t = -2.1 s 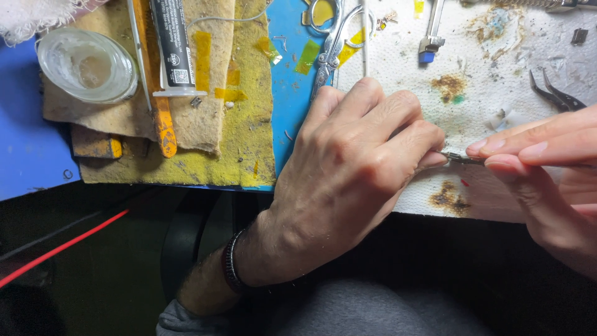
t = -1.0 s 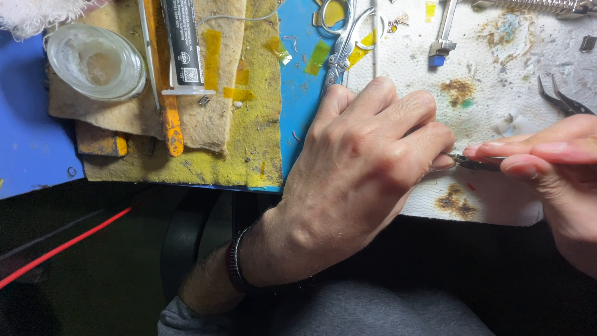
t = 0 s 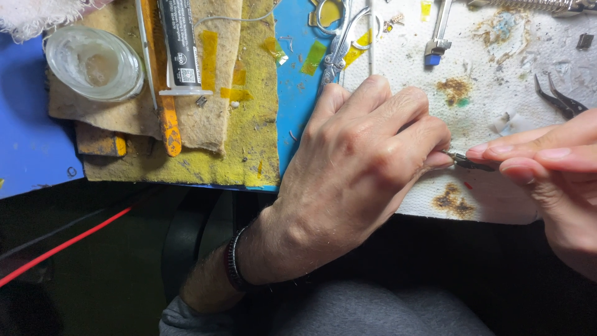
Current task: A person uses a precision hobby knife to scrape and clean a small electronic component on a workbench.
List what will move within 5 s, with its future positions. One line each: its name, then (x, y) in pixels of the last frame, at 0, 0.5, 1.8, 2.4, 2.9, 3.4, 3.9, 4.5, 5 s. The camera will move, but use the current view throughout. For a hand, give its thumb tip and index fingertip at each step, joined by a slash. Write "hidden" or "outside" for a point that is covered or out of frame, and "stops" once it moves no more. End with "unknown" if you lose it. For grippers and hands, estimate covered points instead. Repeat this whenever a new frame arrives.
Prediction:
metal precision hobby knife: (527, 161) (540, 157) (522, 161) (522, 161) (521, 161) (525, 161) (526, 161) (523, 165) (522, 165)
right hand: (521, 161)/(523, 163) (509, 156)/(527, 145) (510, 160)/(524, 155) (519, 156)/(543, 149) (520, 158)/(532, 157) (511, 148)/(509, 163) (508, 158)/(529, 152) (508, 156)/(525, 160) (507, 152)/(529, 158)

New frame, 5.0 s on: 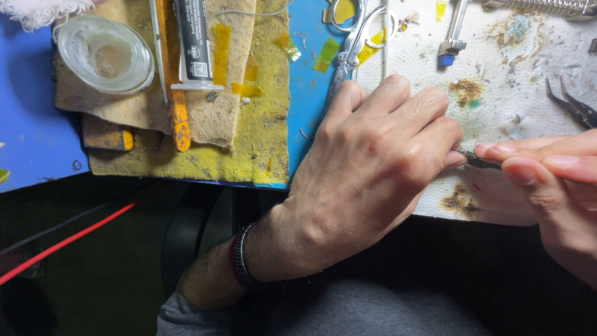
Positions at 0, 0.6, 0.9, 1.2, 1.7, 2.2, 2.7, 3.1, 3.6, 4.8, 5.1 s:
metal precision hobby knife: (532, 168) (533, 171) (541, 170) (543, 168) (546, 173) (539, 160) (548, 148) (549, 145) (535, 159) (558, 157) (569, 146)
left hand: (461, 157)/(432, 149) (460, 158)/(432, 149) (463, 157)/(431, 149) (464, 156)/(430, 148) (465, 160)/(431, 150) (463, 159)/(432, 149) (464, 162)/(434, 150) (464, 159)/(434, 149) (466, 156)/(432, 149) (478, 186)/(489, 125) (463, 193)/(480, 141)
right hand: (517, 155)/(539, 161) (526, 163)/(547, 164) (520, 155)/(553, 154) (523, 147)/(517, 167) (515, 150)/(518, 166) (533, 145)/(493, 153) (513, 150)/(534, 135) (518, 145)/(536, 131) (517, 147)/(520, 162) (584, 140)/(540, 150) (593, 130)/(575, 133)

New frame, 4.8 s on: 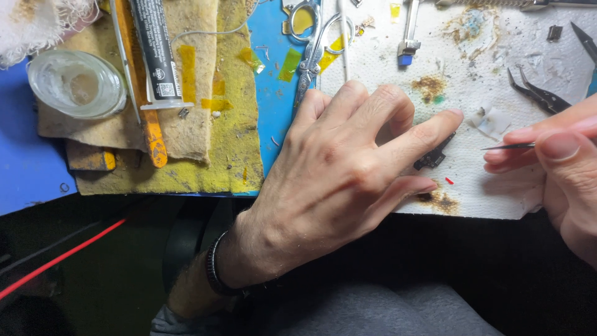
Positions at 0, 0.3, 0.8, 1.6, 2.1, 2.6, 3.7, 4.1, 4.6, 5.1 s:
metal precision hobby knife: (532, 146) (539, 134) (548, 139) (569, 133) (578, 137) (569, 138) (543, 138) (537, 143) (532, 149) (541, 157)
small black circuit board: (434, 155) (436, 157) (445, 164) (415, 154) (427, 162) (438, 171) (436, 134) (433, 131) (432, 137) (434, 142)
left hand: (441, 181)/(446, 121) (435, 188)/(440, 137) (428, 150)/(419, 165) (393, 142)/(409, 146) (458, 154)/(449, 157) (445, 177)/(409, 164) (419, 113)/(404, 139) (405, 106)/(404, 136) (406, 119)/(413, 133) (410, 125)/(417, 141)
right hand: (553, 128)/(515, 140) (558, 117)/(545, 121) (553, 125)/(554, 117) (532, 120)/(539, 131) (535, 122)/(535, 131) (529, 123)/(530, 136) (480, 136)/(491, 135) (478, 143)/(486, 148) (473, 158)/(473, 147) (472, 157)/(469, 160)

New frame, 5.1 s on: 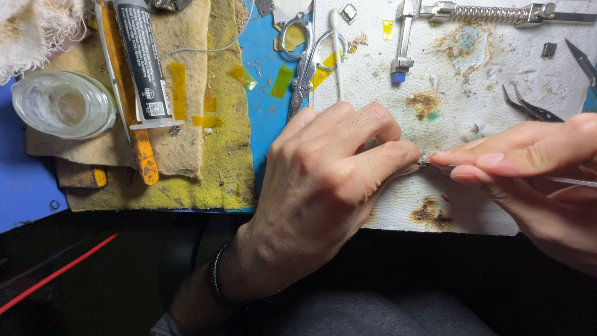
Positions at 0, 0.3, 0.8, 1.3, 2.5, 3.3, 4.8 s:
metal precision hobby knife: (532, 176) (526, 174) (523, 170) (527, 162) (521, 172) (502, 166) (499, 166)
left hand: (399, 146)/(406, 162) (394, 140)/(403, 162) (397, 147)/(406, 162) (414, 154)/(407, 161) (403, 147)/(402, 165) (405, 147)/(399, 164) (406, 156)/(399, 161)
right hand: (463, 174)/(461, 177) (465, 168)/(457, 173) (465, 169)/(460, 171) (458, 159)/(469, 177) (473, 172)/(480, 168) (489, 174)/(499, 167) (494, 171)/(496, 167)

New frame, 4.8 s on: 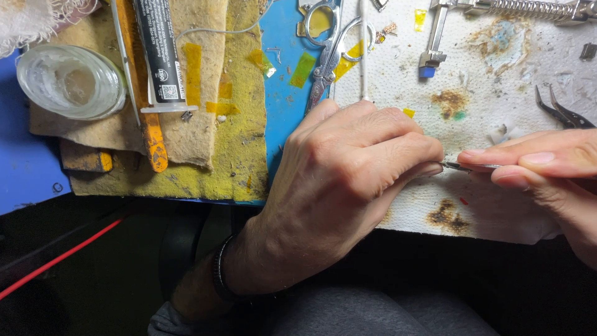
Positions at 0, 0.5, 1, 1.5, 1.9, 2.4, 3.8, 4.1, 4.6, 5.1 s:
left hand: (433, 157)/(426, 163) (429, 154)/(429, 166) (422, 151)/(428, 165) (433, 152)/(429, 163) (438, 155)/(429, 161) (432, 152)/(427, 164) (443, 160)/(427, 166) (439, 159)/(430, 165) (442, 164)/(427, 167) (448, 165)/(431, 166)
right hand: (516, 177)/(520, 173) (517, 187)/(538, 173) (503, 183)/(523, 172) (511, 183)/(526, 170) (515, 180)/(521, 170) (517, 180)/(535, 169) (521, 167)/(513, 174) (517, 169)/(516, 169) (508, 181)/(526, 168) (511, 169)/(512, 171)

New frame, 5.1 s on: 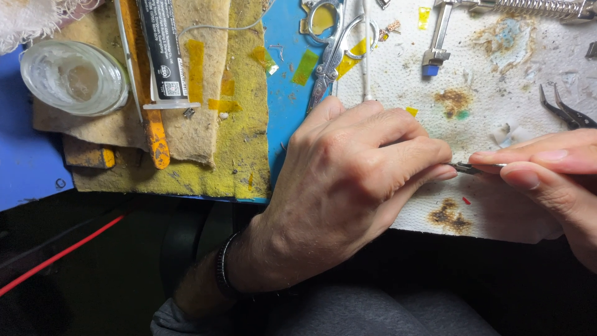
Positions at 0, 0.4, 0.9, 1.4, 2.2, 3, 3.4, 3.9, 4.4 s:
metal precision hobby knife: (527, 167) (524, 160) (537, 176) (535, 166) (538, 185) (523, 185) (517, 180) (526, 178) (523, 177)
small black circuit board: (462, 168) (461, 171) (453, 164) (448, 175) (450, 185) (446, 180) stops
left hand: (451, 164)/(434, 165) (453, 165)/(433, 168) (450, 168)/(439, 164) (452, 170)/(445, 154) (465, 184)/(419, 183) (467, 189)/(419, 174) (465, 190)/(420, 168) stops
right hand: (514, 169)/(515, 171) (524, 153)/(495, 163) (535, 176)/(551, 169) (536, 159)/(545, 156) (533, 194)/(548, 174) (488, 186)/(475, 181) (488, 166)/(483, 179) (503, 181)/(516, 174) (512, 178)/(525, 166)

